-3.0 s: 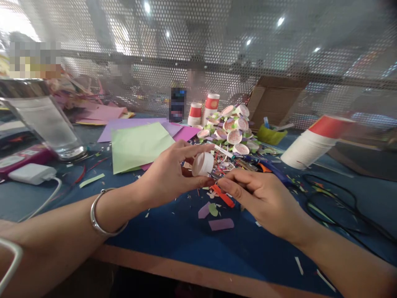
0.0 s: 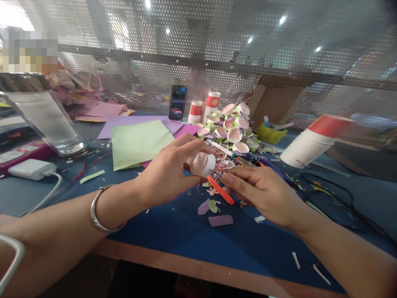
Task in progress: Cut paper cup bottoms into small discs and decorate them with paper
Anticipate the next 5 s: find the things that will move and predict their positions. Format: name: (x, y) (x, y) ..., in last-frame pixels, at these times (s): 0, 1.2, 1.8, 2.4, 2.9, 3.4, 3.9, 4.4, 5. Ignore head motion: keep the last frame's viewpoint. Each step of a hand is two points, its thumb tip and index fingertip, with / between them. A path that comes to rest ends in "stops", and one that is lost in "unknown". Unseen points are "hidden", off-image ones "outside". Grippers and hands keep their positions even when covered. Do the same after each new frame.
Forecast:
white paper cup bottom: (202, 165) (206, 184) (204, 196) (203, 175) (205, 168) (205, 174) (206, 176) (207, 177) (210, 179)
small dark scissors: (220, 174) (227, 172) (226, 171) (222, 164) (220, 164) (219, 168) (220, 170) (221, 170) (223, 170)
left hand: (200, 175)/(215, 155) (213, 185)/(212, 193) (214, 198)/(200, 206) (219, 162)/(207, 180) (217, 158)/(211, 172) (220, 174)/(209, 181) (220, 176)/(210, 183) (220, 178)/(214, 182) (220, 169)/(215, 180)
right hand: (221, 176)/(231, 198) (215, 178)/(215, 175) (210, 186)/(216, 190) (224, 157)/(218, 170) (218, 167)/(218, 179) (215, 172)/(222, 188) (215, 172)/(220, 187) (218, 174)/(220, 187) (221, 173)/(222, 187)

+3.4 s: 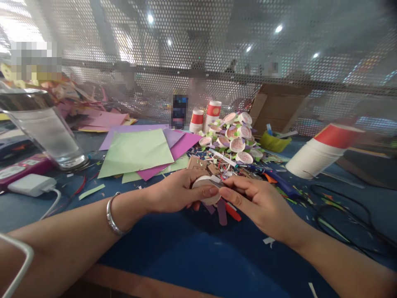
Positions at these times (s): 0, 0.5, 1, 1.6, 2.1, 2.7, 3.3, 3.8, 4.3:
white paper cup bottom: (208, 190) (209, 194) (211, 195) (214, 198) (211, 196) (215, 196) (214, 194) stops
left hand: (224, 191)/(212, 198) (225, 195)/(214, 201) (225, 197)/(218, 200) (225, 189)/(219, 199) (216, 178)/(221, 199) (218, 179)/(225, 201) (222, 181)/(218, 201) (222, 178)/(215, 200) (222, 177)/(216, 200)
right hand: (219, 190)/(227, 205) (220, 191)/(224, 206) (222, 192)/(224, 206) (225, 192)/(227, 205) (225, 192)/(226, 204) (228, 192)/(231, 207) (227, 190)/(235, 207) (224, 188)/(229, 205) (225, 188)/(229, 205)

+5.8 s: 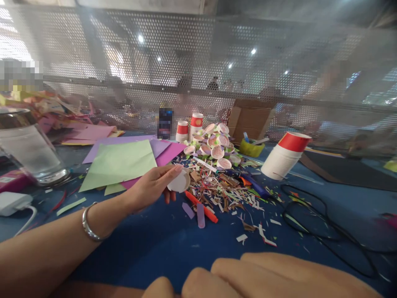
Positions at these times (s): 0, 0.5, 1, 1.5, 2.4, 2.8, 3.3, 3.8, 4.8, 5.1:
white paper cup bottom: (179, 180) (181, 186) (184, 188) (187, 189) (192, 195) (191, 200) (190, 198) (176, 183) (197, 199) (194, 201)
small dark scissors: hidden hidden (180, 204) (206, 184) (205, 187) (206, 191) (205, 189) (221, 191) hidden hidden

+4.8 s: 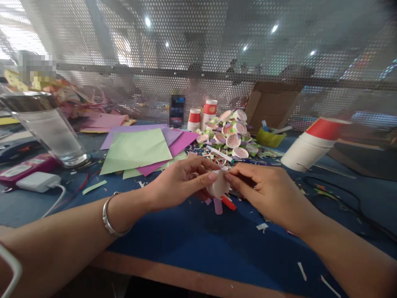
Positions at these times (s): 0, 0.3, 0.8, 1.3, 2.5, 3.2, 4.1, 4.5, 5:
white paper cup bottom: (218, 185) (216, 186) (210, 195) (200, 211) stops
white paper cup bottom: hidden hidden (186, 174) (175, 184) (169, 187) stops
brown corrugated cardboard piece: (196, 157) (196, 157) (196, 157) (196, 157) (195, 157) (214, 147) (228, 160) (231, 163) (227, 159)
left hand: (220, 176)/(221, 171) (221, 174)/(226, 172) (190, 172)/(195, 165) (188, 182)/(190, 181) (202, 171)/(191, 148) (203, 150)/(211, 150) (225, 166)/(218, 167) (240, 164)/(225, 170) (234, 151)/(222, 162)
right hand: (226, 176)/(229, 187) (226, 174)/(234, 190) (221, 189)/(230, 203) (206, 194)/(225, 213) (261, 149)/(260, 156) (251, 150)/(249, 165) (240, 155)/(242, 172) (239, 152)/(241, 174) (235, 154)/(236, 173)

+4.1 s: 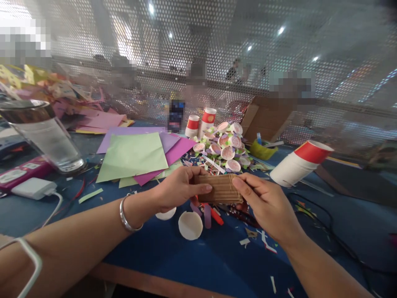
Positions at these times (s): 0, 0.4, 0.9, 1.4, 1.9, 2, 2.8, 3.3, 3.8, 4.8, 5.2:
brown corrugated cardboard piece: (219, 189) (221, 196) (218, 194) (215, 213) (213, 202) (213, 203) (219, 199) (238, 192) (236, 192) (240, 203) (250, 179)
brown cardboard scrap: hidden hidden hidden hidden hidden hidden hidden (211, 177) (209, 175) (209, 173) (182, 142)
left hand: (217, 187)/(211, 186) (229, 193)/(216, 193) (225, 181)/(214, 187) (226, 187)/(215, 194) (223, 186)/(212, 193) (223, 192)/(215, 203) (224, 185)/(220, 200) (225, 185)/(219, 201) (219, 182)/(211, 199) (225, 184)/(205, 202) (193, 151)/(187, 157)
right hand: (231, 178)/(232, 192) (230, 177)/(230, 196) (227, 179)/(226, 195) (214, 196)/(221, 214) (209, 199)/(210, 205) (209, 203)/(216, 213) (212, 198)/(210, 205) (221, 192)/(219, 205) (216, 194)/(216, 202) (218, 199)/(213, 203) (233, 179)/(240, 200)

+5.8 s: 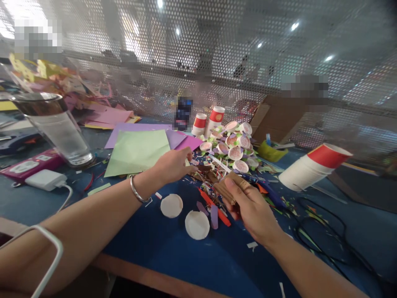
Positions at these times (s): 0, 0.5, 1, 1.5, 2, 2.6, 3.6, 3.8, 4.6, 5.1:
brown corrugated cardboard piece: (228, 189) (221, 181) (218, 207) (227, 207) (227, 201) (240, 199) (260, 185) (244, 180) (210, 161) (214, 172)
left hand: (199, 168)/(191, 162) (221, 188)/(216, 184) (231, 194)/(216, 203) (241, 186)/(226, 199) (229, 188)/(217, 200) (238, 185)/(227, 199) (217, 174)/(212, 171) (203, 172)/(203, 168) (211, 164)/(207, 162) (213, 171)/(208, 172)
right hand: (223, 180)/(225, 197) (228, 179)/(227, 195) (216, 203)/(223, 217) (226, 197)/(236, 217) (219, 199)/(226, 215) (233, 197)/(237, 214) (244, 185)/(242, 191) (234, 181)/(238, 193) (230, 202)/(237, 208) (243, 203)/(246, 209)

